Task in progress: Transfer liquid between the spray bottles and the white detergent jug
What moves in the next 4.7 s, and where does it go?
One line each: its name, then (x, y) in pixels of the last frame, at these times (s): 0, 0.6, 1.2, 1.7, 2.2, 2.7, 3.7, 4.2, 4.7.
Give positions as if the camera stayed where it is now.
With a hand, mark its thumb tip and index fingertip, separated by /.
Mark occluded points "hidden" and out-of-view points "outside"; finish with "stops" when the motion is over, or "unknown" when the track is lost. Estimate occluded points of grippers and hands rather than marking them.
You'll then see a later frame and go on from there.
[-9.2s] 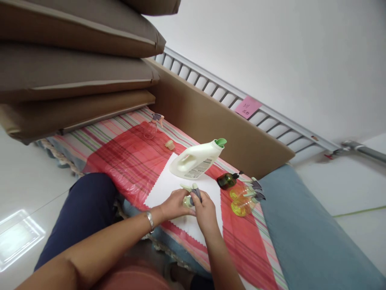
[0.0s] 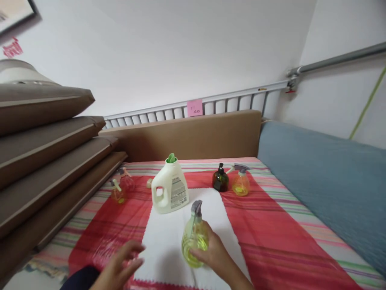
ribbed yellow-green spray bottle: (195, 241) (193, 245) (194, 235) (194, 234) (195, 235) (193, 237) (194, 236) (200, 231) (200, 229)
grey and pale green spray head with tube: (197, 209) (170, 208) (161, 210) (168, 214) (174, 214) (167, 205) (127, 192) (143, 187) (153, 183)
left hand: (146, 255)/(146, 248) (182, 214)/(185, 214) (178, 211)/(178, 204) (180, 214)/(178, 201) (182, 220)/(180, 203) (175, 212)/(176, 206) (132, 189)/(137, 195) unknown
right hand: (192, 250)/(192, 227) (205, 228)/(181, 236) (211, 234)/(197, 221) (208, 233)/(197, 221) (206, 231)/(195, 224) (205, 232)/(195, 224) (206, 229)/(197, 227) (208, 226)/(200, 226) (208, 226)/(201, 226)

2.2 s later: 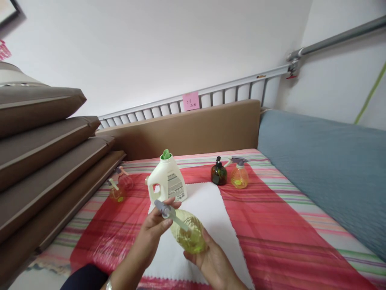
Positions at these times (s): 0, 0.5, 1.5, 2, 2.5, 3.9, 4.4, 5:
white detergent jug: (168, 180) (168, 180) (168, 180) (168, 180) (166, 181) (143, 216) (148, 220) (144, 222)
ribbed yellow-green spray bottle: (188, 231) (186, 233) (189, 231) (196, 226) (196, 224) (231, 187) (224, 189) (230, 195)
grey and pale green spray head with tube: (165, 211) (158, 202) (117, 191) (136, 185) (148, 181) (143, 194) (154, 200) (149, 198)
left hand: (173, 216)/(173, 200) (166, 209)/(168, 203) (122, 188)/(127, 194) unknown
right hand: (201, 226)/(191, 219) (199, 228)/(190, 219) (201, 224)/(193, 222) (204, 221)/(196, 221) (204, 220)/(197, 221) (249, 180)/(239, 178) (237, 179)/(228, 179) (243, 184)/(237, 182)

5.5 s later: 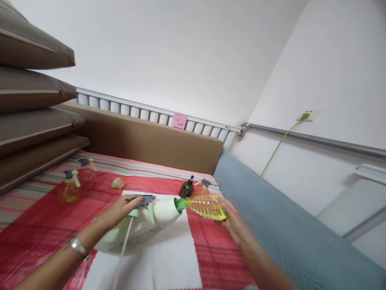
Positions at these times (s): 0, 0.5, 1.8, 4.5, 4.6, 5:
white detergent jug: (141, 225) (141, 225) (140, 224) (136, 191) stops
ribbed yellow-green spray bottle: (206, 206) (207, 205) (197, 192) (172, 254) (172, 254) (144, 259)
grey and pale green spray head with tube: (143, 202) (144, 202) (141, 203) (95, 184) (94, 184) (75, 192)
left hand: (145, 197)/(146, 207) (145, 197)/(149, 206) (142, 198)/(145, 207) (89, 179)/(98, 178) (85, 180)/(95, 177) (56, 191)/(76, 186)
right hand: (219, 198)/(214, 197) (218, 196)/(216, 195) (198, 192)/(199, 173) unknown

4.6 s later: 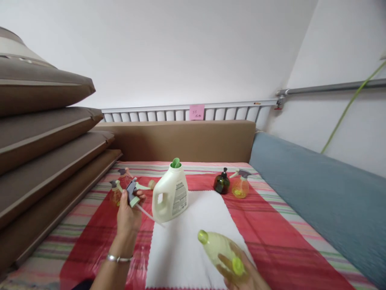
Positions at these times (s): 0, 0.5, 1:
ribbed yellow-green spray bottle: (223, 255) (194, 260) (189, 267)
grey and pale green spray head with tube: (133, 192) (121, 203) (161, 225)
left hand: (126, 189)/(133, 185) (107, 204)/(120, 196) (150, 223)/(167, 222)
right hand: (237, 251)/(226, 242) (215, 256)/(207, 245) (206, 254)/(198, 245)

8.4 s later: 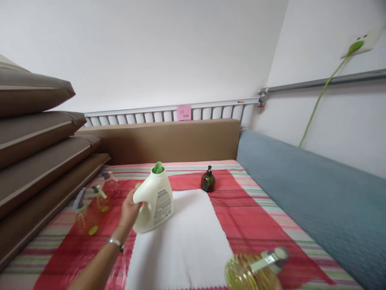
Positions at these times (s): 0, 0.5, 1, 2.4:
white detergent jug: (154, 201) (156, 227) (154, 221) (135, 230)
left hand: (143, 199)/(141, 190) (138, 220)/(138, 211) (138, 222)/(134, 206) outside/(133, 274)

